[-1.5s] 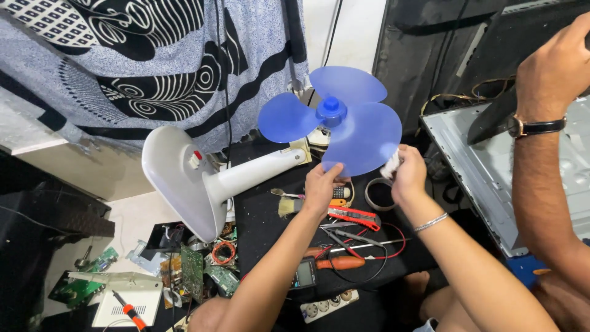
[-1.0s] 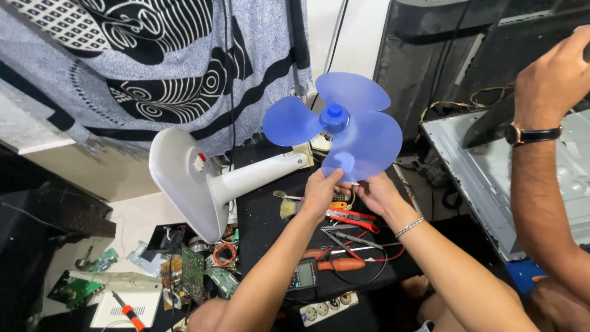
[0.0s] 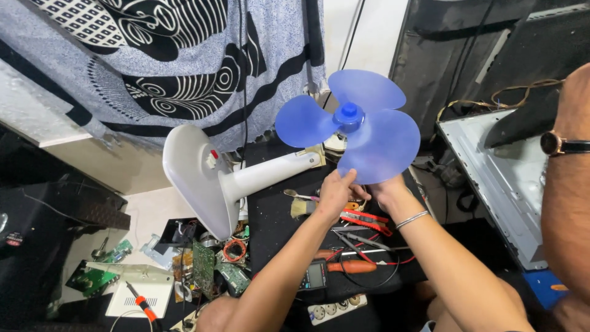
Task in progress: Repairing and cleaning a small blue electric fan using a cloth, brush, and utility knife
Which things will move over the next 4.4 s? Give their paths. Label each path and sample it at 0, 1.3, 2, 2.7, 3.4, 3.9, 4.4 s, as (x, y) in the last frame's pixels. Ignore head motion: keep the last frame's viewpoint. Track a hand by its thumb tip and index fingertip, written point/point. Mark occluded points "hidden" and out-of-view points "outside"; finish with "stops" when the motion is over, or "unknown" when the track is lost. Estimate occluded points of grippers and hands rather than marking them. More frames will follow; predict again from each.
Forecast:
small white cloth: hidden (349, 141) (349, 143) (383, 120) (344, 150) (358, 167) (352, 164)
left hand: (355, 170)/(356, 176) (357, 170)/(346, 152) (351, 170)/(342, 152) (353, 174)/(345, 156) (342, 158)/(353, 150) (353, 157)/(358, 159) (346, 158)/(353, 161)
right hand: (382, 154)/(384, 154) (356, 149)/(352, 149) (357, 148)/(355, 149) (385, 129)/(385, 129) (351, 158)/(350, 159) (367, 166)/(367, 165) (361, 174)/(360, 174)

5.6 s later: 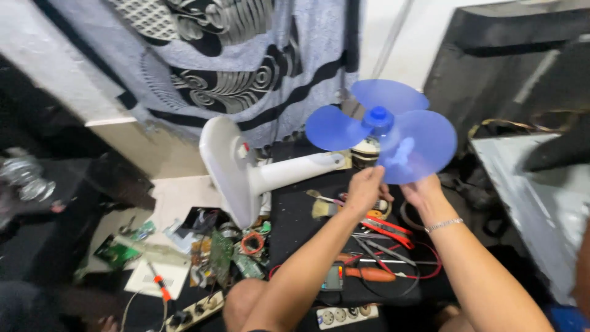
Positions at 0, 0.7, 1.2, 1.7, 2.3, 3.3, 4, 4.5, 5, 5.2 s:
electric fan with blue blades: (377, 122) (375, 129) (368, 129) (371, 126) (370, 125) (369, 124) (371, 124) (369, 124) (375, 120) (378, 119)
small white cloth: (402, 155) (398, 150) (389, 175) (448, 147) (415, 161) (408, 150) (407, 144) (388, 165) (451, 138) (445, 135)
left hand: (384, 168)/(388, 180) (383, 175)/(386, 193) (376, 178)/(383, 192) (371, 173)/(377, 185) (388, 178)/(390, 189) (383, 180)/(384, 189) (388, 179)/(387, 190) (386, 176)/(387, 191) (386, 167)/(391, 180) (375, 160)/(387, 165)
right hand: (410, 151)/(411, 144) (312, 152)/(311, 146) (408, 151)/(408, 146) (444, 147)/(438, 147) (428, 155)/(416, 163) (434, 139)/(403, 138) (443, 127)/(403, 126) (423, 145)/(388, 148) (444, 145)/(446, 132) (378, 172)/(383, 157)

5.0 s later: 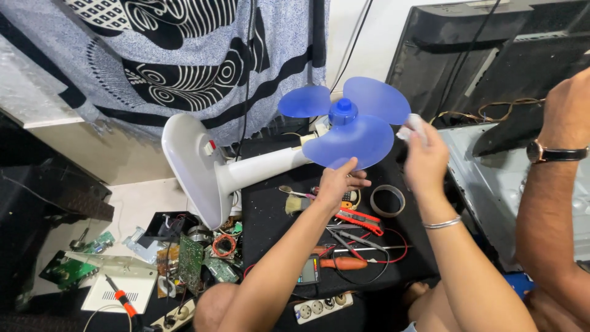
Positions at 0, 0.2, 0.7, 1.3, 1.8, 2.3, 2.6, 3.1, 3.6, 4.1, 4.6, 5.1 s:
electric fan with blue blades: (343, 113) (346, 113) (339, 108) (351, 106) (347, 108) (352, 106) stops
small white cloth: (412, 128) (407, 125) (393, 116) (375, 104) (360, 117) (364, 122) (353, 123) (376, 120) (381, 119) (358, 144) (368, 130) (346, 139)
left hand: (356, 158)/(360, 170) (345, 151)/(356, 156) (332, 155)/(339, 156) (342, 147)/(352, 148) (339, 149)/(349, 154) (343, 140)/(355, 155) (346, 141)/(354, 159) (341, 144)/(354, 154) (343, 141)/(356, 153) (335, 140)/(344, 150) (349, 149)/(346, 154) (346, 146)/(353, 152)
right hand: (406, 135)/(407, 123) (348, 163)/(352, 148) (335, 159)/(343, 141) (363, 121)/(373, 112) (346, 145)/(351, 124) (360, 148)/(358, 128) (352, 151)/(350, 130) (372, 151)/(369, 131) (375, 153)/(374, 132) (376, 166)/(359, 155) (368, 159)/(364, 138) (362, 165)/(348, 152)

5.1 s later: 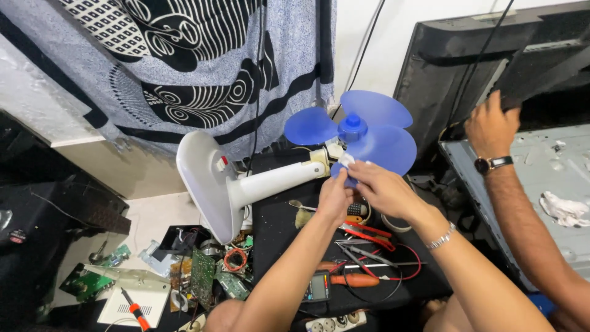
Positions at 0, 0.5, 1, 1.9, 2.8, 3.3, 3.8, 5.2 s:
small white cloth: (347, 160) (396, 138) (372, 150) (361, 168) (389, 159) (371, 168) hidden (395, 167)
left hand: (347, 167)/(354, 171) (347, 167)/(348, 173) (350, 169)/(348, 176) (347, 170)/(349, 177) (349, 170)/(349, 179) (349, 169)/(355, 183) (354, 168)/(349, 182) (358, 167)/(355, 174)
right hand: (362, 185)/(349, 173) (421, 136)/(402, 130) (396, 131)/(373, 131) (379, 152)/(359, 161) (425, 149)/(392, 144) (402, 146)/(383, 147) (352, 170)/(356, 181) (385, 158)/(383, 169)

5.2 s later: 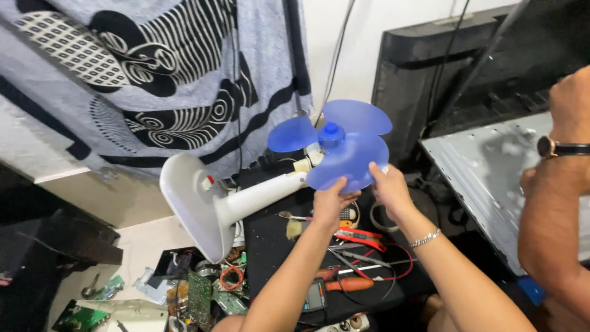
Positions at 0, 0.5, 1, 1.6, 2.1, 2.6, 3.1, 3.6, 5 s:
small white cloth: (383, 171) (407, 158) (396, 162) (382, 183) (374, 189) (367, 189) (367, 203) (353, 243) (353, 243)
red utility knife: (360, 237) (360, 237) (360, 237) (360, 237) (360, 237) (360, 237) (360, 237) (360, 237) (370, 211)
left hand: (346, 175)/(345, 181) (339, 186)/(335, 190) (307, 185)/(332, 182) (363, 176)/(364, 180) (357, 169)/(356, 173) (356, 175)/(359, 183) (353, 175)/(356, 188) (353, 175)/(354, 182) (354, 171)/(357, 177)
right hand: (372, 163)/(372, 173) (410, 152)/(405, 153) (390, 155)/(391, 155) (366, 180)/(371, 189) (378, 180)/(376, 181) (369, 182)/(369, 182) (359, 196)/(360, 193) (362, 181)/(363, 183) (375, 221)/(381, 210)

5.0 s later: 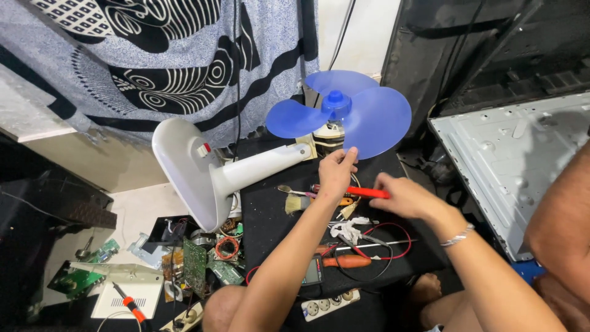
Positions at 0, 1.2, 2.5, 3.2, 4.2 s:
red utility knife: (367, 193) (394, 168) (397, 168) (395, 175) (436, 181)
left hand: (354, 151)/(356, 157) (352, 148)/(357, 158) (353, 147)/(356, 160) (357, 145)/(355, 147) (375, 145)/(376, 152)
right hand: (371, 204)/(378, 192) (404, 176)/(394, 159) (408, 176)/(401, 154) (386, 159)/(380, 140) (405, 156)/(412, 145)

